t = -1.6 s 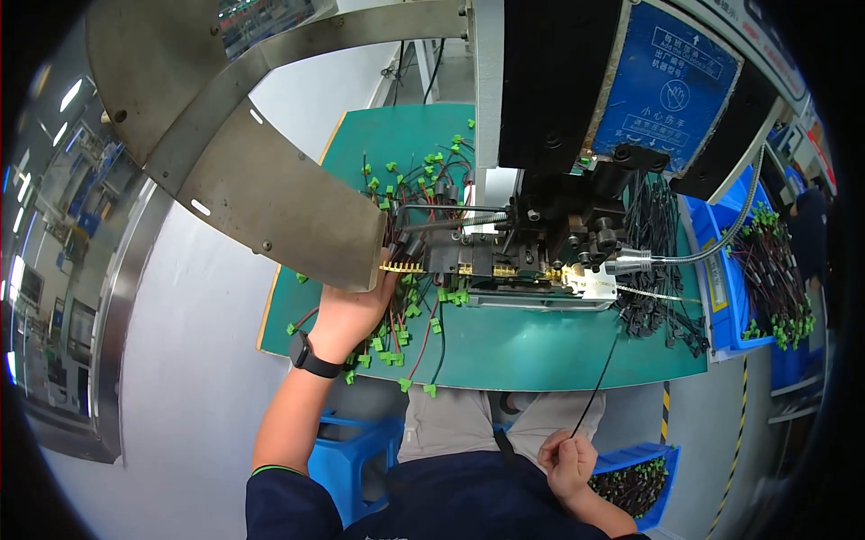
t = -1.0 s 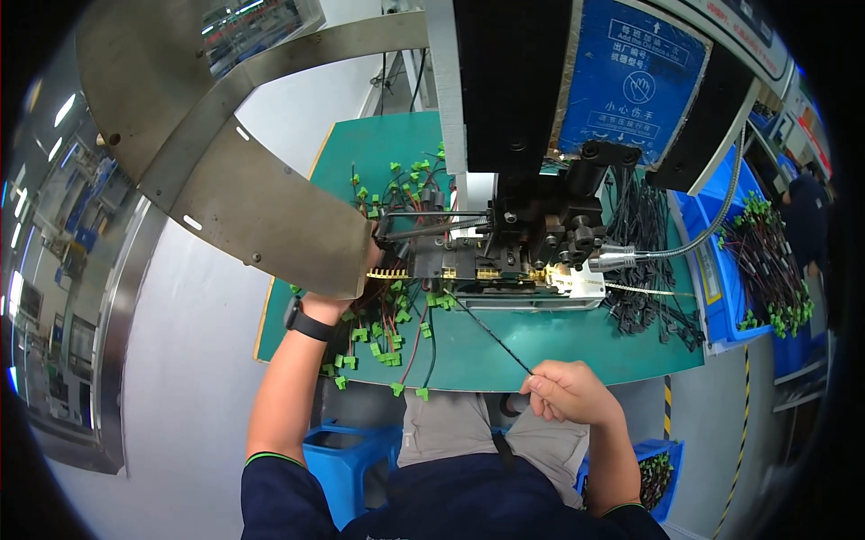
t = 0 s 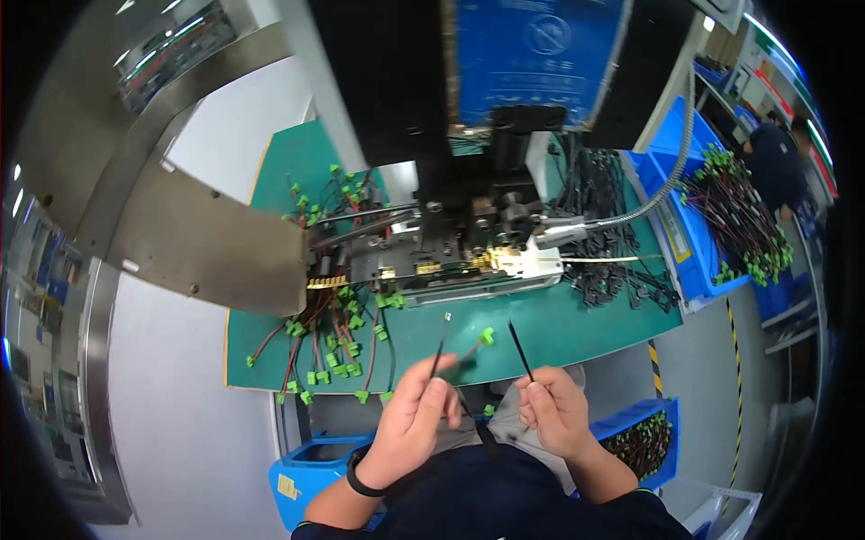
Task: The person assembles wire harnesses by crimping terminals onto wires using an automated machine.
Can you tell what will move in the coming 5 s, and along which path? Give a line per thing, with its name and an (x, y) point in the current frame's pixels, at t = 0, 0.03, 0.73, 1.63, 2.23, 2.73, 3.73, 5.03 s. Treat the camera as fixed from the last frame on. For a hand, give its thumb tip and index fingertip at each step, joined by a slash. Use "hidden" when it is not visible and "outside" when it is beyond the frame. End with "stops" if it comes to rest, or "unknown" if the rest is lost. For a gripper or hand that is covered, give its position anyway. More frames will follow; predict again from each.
black wire with black connector: (528, 370) (530, 371) (502, 375) (508, 352) (506, 345) (505, 341) (504, 339) hidden
red and black harness with green connectors: (453, 371) (451, 371) (485, 367) (502, 355) (499, 347) (498, 345) (498, 347) hidden
left hand: (447, 393)/(457, 364) (451, 384)/(460, 356) (475, 347)/(478, 334) (496, 330)/(493, 324) (495, 289)/(502, 290) (494, 283)/(495, 301) (490, 282)/(484, 306) (507, 356)/(506, 352)
right hand: (532, 389)/(520, 381) (532, 390)/(520, 383) (513, 401)/(503, 391) (517, 333)/(510, 326) (504, 315)/(504, 318) (507, 311)/(506, 318) (506, 308)/(507, 316) (649, 284)/(658, 281)

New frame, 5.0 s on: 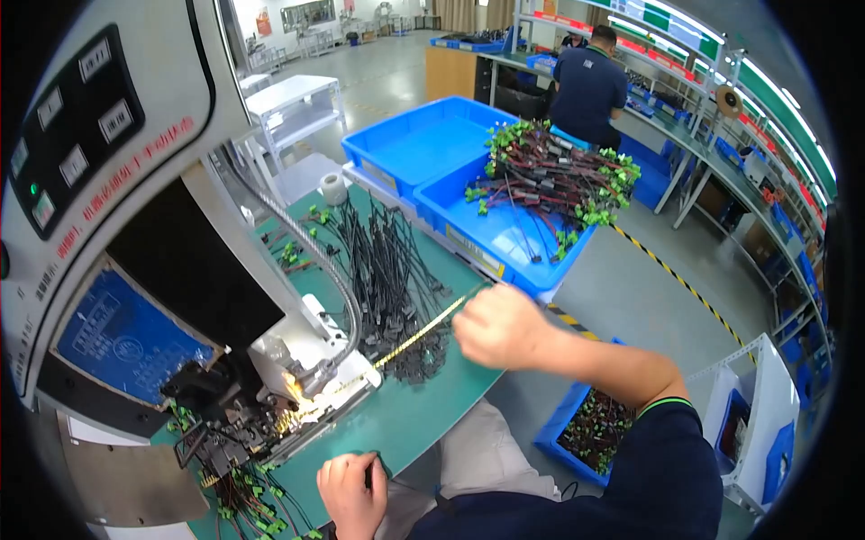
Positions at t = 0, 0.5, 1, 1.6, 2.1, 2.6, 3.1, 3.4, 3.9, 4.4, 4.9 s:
black wire with black connector: hidden hidden hidden hidden (473, 347) (463, 348) (458, 417) (457, 426) (432, 448) (395, 468) (364, 480)
red and black harness with green connectors: hidden hidden hidden hidden hidden hidden hidden outside (328, 484) (356, 479) (358, 480)
left hand: (376, 462)/(374, 458) (210, 497)/(198, 492) (204, 474)/(192, 467) (191, 454)/(178, 446) (196, 424)/(192, 428) (192, 457)/(191, 453) (186, 475)/(181, 465) (164, 534)/(165, 523) (328, 491)/(335, 478) (338, 469)/(337, 456) (346, 470)/(345, 464)
right hand: (475, 321)/(480, 316) (453, 344)/(459, 334) (458, 346)/(457, 341) (452, 369)/(461, 352) (471, 371)/(485, 363) (481, 365)/(486, 339) (462, 426)/(452, 433) (485, 446)/(475, 455) (453, 464)/(440, 464) (421, 487)/(411, 489) (402, 494)/(394, 477)

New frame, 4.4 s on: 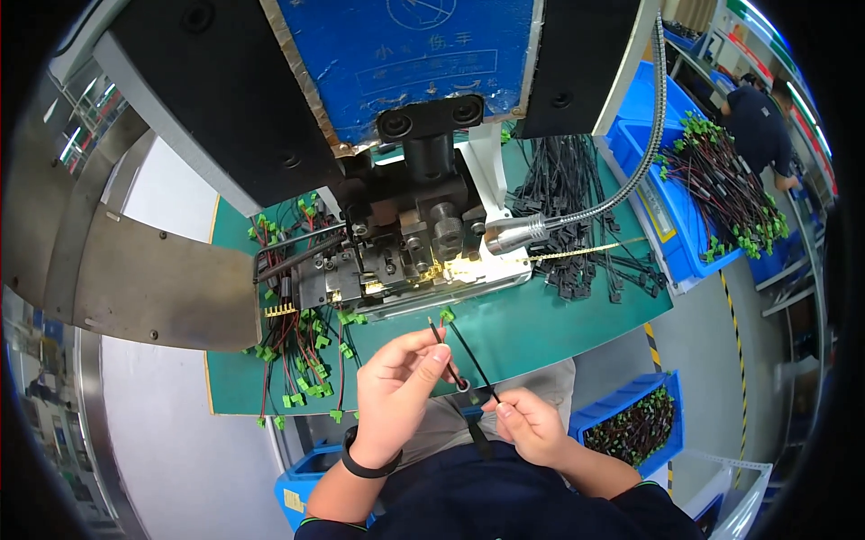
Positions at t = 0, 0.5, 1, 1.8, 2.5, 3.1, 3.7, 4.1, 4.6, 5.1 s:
black wire with black connector: (484, 378) (463, 377) (467, 387) (476, 368) (467, 359) (463, 356) (466, 356) (467, 358) (469, 360) (742, 230)
red and black harness with green connectors: (456, 374) (457, 376) (463, 377) (470, 369) (462, 363) (456, 363) (459, 364) (460, 366) (462, 367) (743, 215)
left hand: (442, 354)/(447, 339) (449, 359)/(451, 351) (466, 376)/(460, 369) (471, 350)/(470, 343) (448, 297)/(455, 300) (445, 288)/(450, 307) (442, 284)/(446, 308) (442, 287)/(447, 307) (452, 300)/(456, 308) (472, 365)/(470, 348)
right hand: (501, 410)/(486, 407) (488, 410)/(489, 387) (474, 365)/(468, 362) (478, 331)/(474, 329) (462, 326)/(458, 330) (461, 315)/(461, 326) (463, 312)/(459, 323) unknown

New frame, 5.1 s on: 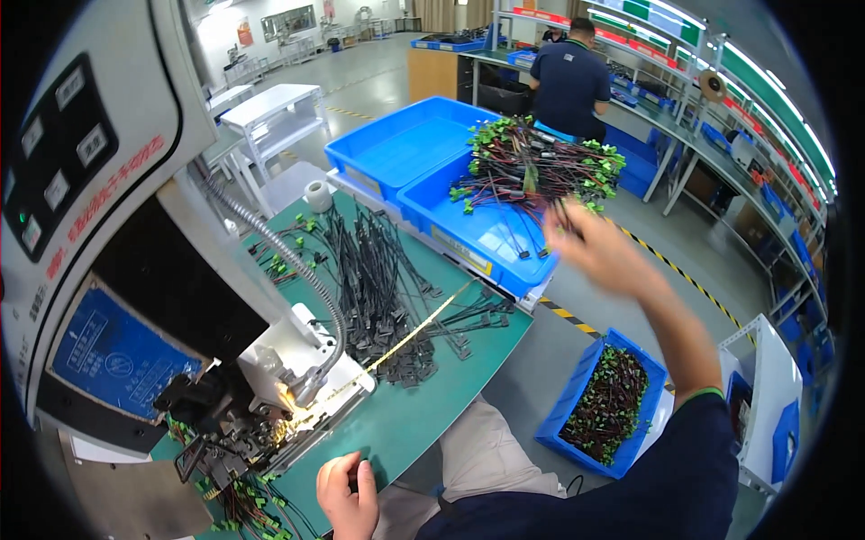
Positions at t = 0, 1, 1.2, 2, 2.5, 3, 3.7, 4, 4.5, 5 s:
black wire with black connector: hidden hidden (462, 320) (463, 361) (452, 413) (456, 411) (425, 476) (425, 463) (420, 478) (391, 461)
red and black harness with green connectors: hidden hidden hidden hidden hidden hidden outside outside (338, 494) (357, 493)
left hand: (371, 469)/(362, 458) (248, 532)/(240, 529) (228, 499)/(215, 492) (265, 473)/(254, 471) (260, 464)/(259, 472) outside (201, 505)/(202, 501) unknown
right hand: (552, 239)/(554, 234) (477, 343)/(472, 319) (485, 339)/(480, 314) (466, 379)/(450, 362) (456, 419)/(439, 430) (464, 413)/(446, 420) (454, 477)/(447, 477) (444, 471)/(435, 470) (435, 488)/(423, 484) (386, 478)/(378, 477)

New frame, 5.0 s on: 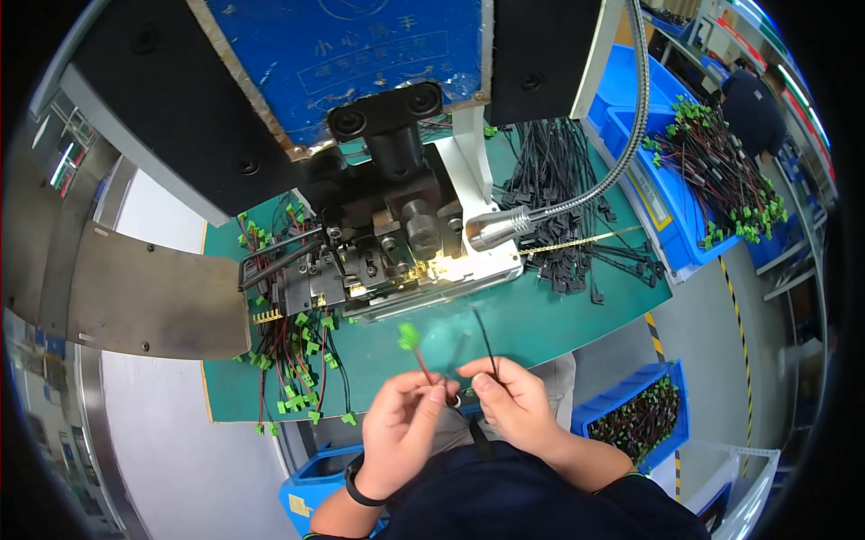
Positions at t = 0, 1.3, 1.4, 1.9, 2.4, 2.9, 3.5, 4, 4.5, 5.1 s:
black wire with black connector: (493, 364) (492, 352) (490, 362) (483, 376) (466, 378) (463, 360) (461, 351) (456, 349) (459, 350) (490, 385)
red and black harness with green connectors: (438, 386) (454, 384) (456, 385) (462, 383) (460, 385) (458, 372) (454, 358) (449, 354) (451, 356) (482, 387)
left hand: (439, 393)/(432, 377) (444, 369)/(444, 359) (436, 363)/(441, 352) (436, 363)/(442, 353) (446, 366)/(447, 361) (443, 330)/(447, 333) (436, 295)/(443, 310) (430, 288)/(422, 326) (429, 290)/(421, 328) (467, 357)/(467, 360)
right hand: (478, 381)/(467, 376) (490, 362)/(483, 353) (495, 378)/(489, 371) (497, 385)/(493, 384) (474, 363)/(475, 358) (466, 359)/(463, 348) (452, 324)/(452, 329) (453, 317)/(447, 326) (453, 316)/(447, 328) (486, 406)/(478, 404)

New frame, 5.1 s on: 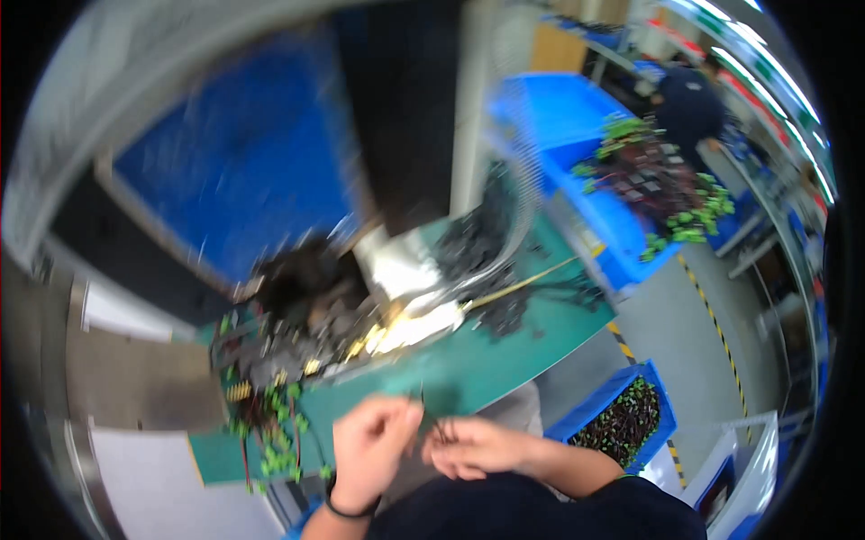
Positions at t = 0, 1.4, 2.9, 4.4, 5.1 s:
black wire with black connector: hidden (500, 403) (416, 463) (433, 399) (446, 424)
left hand: (410, 411)/(411, 414) (247, 440)/(240, 435) (369, 427)/(350, 416) (410, 444)/(406, 436) (402, 451)/(400, 444)
right hand: (439, 448)/(433, 447) (502, 424)/(501, 419) (403, 469)/(407, 455) (408, 434)/(413, 427) (447, 415)/(439, 408)

